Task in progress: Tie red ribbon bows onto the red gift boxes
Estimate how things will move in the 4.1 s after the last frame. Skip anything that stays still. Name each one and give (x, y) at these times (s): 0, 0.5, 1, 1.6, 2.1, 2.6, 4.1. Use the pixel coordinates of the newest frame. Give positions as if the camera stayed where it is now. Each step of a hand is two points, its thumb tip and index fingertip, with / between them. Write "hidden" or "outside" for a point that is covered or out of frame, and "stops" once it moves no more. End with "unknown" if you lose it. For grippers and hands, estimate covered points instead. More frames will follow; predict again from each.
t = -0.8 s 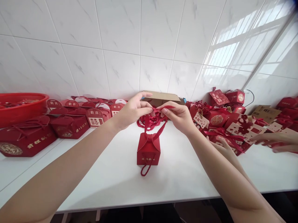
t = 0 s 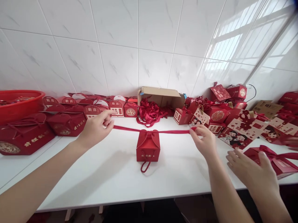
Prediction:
red satin ribbon: (149, 131) (149, 137) (148, 137) (150, 139) (155, 136) (156, 132) (151, 130)
left hand: (114, 122)/(117, 115) (137, 133)/(136, 131) (145, 139)/(141, 134) (145, 141)/(133, 141) (152, 141)/(146, 131) (151, 128)/(147, 121) (152, 117)/(150, 120)
right hand: (190, 129)/(191, 136) (161, 141)/(158, 128) (153, 143)/(149, 132) (160, 139)/(167, 143) (164, 133)/(165, 137) (160, 133)/(159, 133) (150, 134)/(149, 139)

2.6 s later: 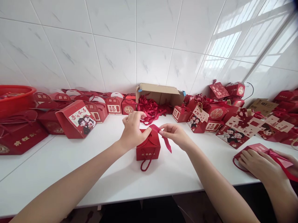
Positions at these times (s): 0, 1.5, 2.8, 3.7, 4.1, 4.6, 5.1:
red gift box with cord handle: (148, 147) (149, 145) (148, 148) (144, 150) stops
red satin ribbon: (155, 130) (150, 128) (149, 132) (148, 134) (147, 139) (145, 139) (143, 139)
left hand: (150, 126)/(146, 119) (151, 115)/(149, 118) (147, 133)/(146, 132) (147, 136)/(148, 138) (143, 138)/(146, 139) (141, 138)/(145, 137) (139, 132)/(143, 134)
right hand: (159, 132)/(158, 131) (148, 132)/(148, 137) (152, 135)/(149, 137) (153, 135)/(149, 137) (155, 141)/(152, 136) (151, 137)/(144, 134) (151, 140)/(140, 144)

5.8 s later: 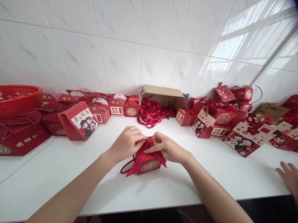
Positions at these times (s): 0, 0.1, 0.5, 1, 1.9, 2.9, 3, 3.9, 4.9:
red gift box with cord handle: (149, 160) (149, 160) (149, 160) (149, 160) (146, 161) (146, 161) (146, 161) (146, 161) (143, 165)
left hand: (144, 139)/(147, 142) (142, 137)/(146, 140) (141, 142)/(144, 145) (150, 141)/(145, 147) (154, 142)/(150, 147) (152, 145)/(147, 147) (151, 147)/(149, 146) (150, 147)/(137, 146) (142, 128)/(146, 138)
right hand: (156, 147)/(145, 156) (156, 147)/(145, 154) (156, 148)/(144, 155) (158, 147)/(145, 155) (155, 145)/(154, 142) (160, 144)/(161, 145) (159, 143)/(161, 146) (161, 143)/(167, 147) (155, 169)/(148, 132)

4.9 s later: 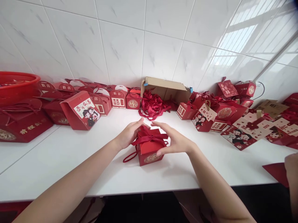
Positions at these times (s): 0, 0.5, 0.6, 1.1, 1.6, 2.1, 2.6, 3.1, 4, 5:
red gift box with cord handle: (151, 149) (191, 126) (193, 117) stops
red satin ribbon: (149, 136) (192, 117) (197, 112) stops
red satin ribbon: hidden hidden hidden (146, 114) (141, 123) (146, 113) (172, 95) (171, 119) (180, 136) (198, 130)
left hand: (145, 118)/(149, 128) (145, 122)/(141, 124) (147, 125)/(142, 126) (146, 126)/(144, 128) (132, 116)/(133, 116) (123, 116)/(123, 116) (118, 113)/(123, 114) (125, 121)/(123, 119) (125, 126)/(127, 124) (120, 94)/(118, 91)
right hand: (158, 157)/(152, 122) (183, 121)/(191, 107) (171, 121)/(170, 114) (144, 118)/(145, 118) (136, 126)/(142, 121) (170, 103)/(164, 101) (209, 80)/(205, 85) (221, 83)/(218, 84) (182, 117)/(178, 122) (220, 87)/(215, 87)

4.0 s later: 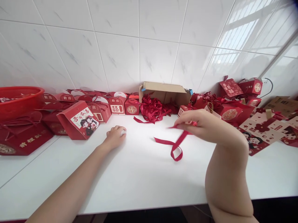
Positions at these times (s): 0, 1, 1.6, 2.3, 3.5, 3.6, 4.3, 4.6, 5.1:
red satin ribbon: (177, 147) (197, 139) (176, 145) (168, 151) (168, 148) (168, 148) (166, 149) (165, 148) (159, 136)
red gift box with double-happiness label: (117, 105) (119, 104) (150, 138) (150, 142) (151, 141) (151, 142) (151, 144) (150, 144) (147, 139)
left hand: (124, 134)/(126, 132) (118, 102)/(117, 99) (153, 126)/(150, 118) (158, 135)/(159, 133) (161, 137)/(159, 136) (161, 137)/(159, 136) (157, 133)/(159, 138) (159, 134)/(154, 139) (146, 118)/(146, 121)
right hand: (179, 126)/(175, 131) (219, 91)/(213, 90) (165, 126)/(167, 135) (163, 136)/(165, 146) (164, 136)/(163, 143) (165, 136)/(164, 143) (161, 138)/(162, 146) (160, 137)/(161, 148) (154, 121)/(154, 123)

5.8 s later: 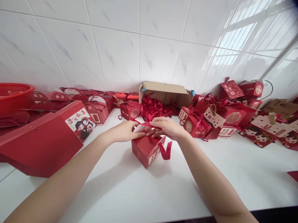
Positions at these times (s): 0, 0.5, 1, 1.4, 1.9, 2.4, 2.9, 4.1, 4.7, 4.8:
red satin ribbon: (161, 145) (163, 144) (163, 142) (162, 141) (163, 141) (141, 133) (153, 145) (153, 151) (153, 149) (152, 147)
red gift box with double-happiness label: (148, 148) (148, 150) (150, 151) (151, 151) (152, 151) (152, 152) (152, 160) stops
left hand: (147, 134)/(138, 135) (147, 134)/(145, 135) (148, 138)/(146, 133) (146, 130)/(142, 137) (144, 135)/(138, 138) (104, 105)/(101, 104) (145, 140)/(140, 146) (137, 150)/(124, 157) (128, 163)/(122, 173) (128, 168)/(124, 171)
right hand: (149, 123)/(153, 127) (149, 126)/(152, 130) (146, 128)/(150, 134) (145, 131)/(152, 136) (144, 132)/(151, 137) (172, 117)/(172, 118) (168, 151)/(168, 157) (168, 151)/(172, 159) (178, 161)/(175, 166) (173, 172)/(168, 174)

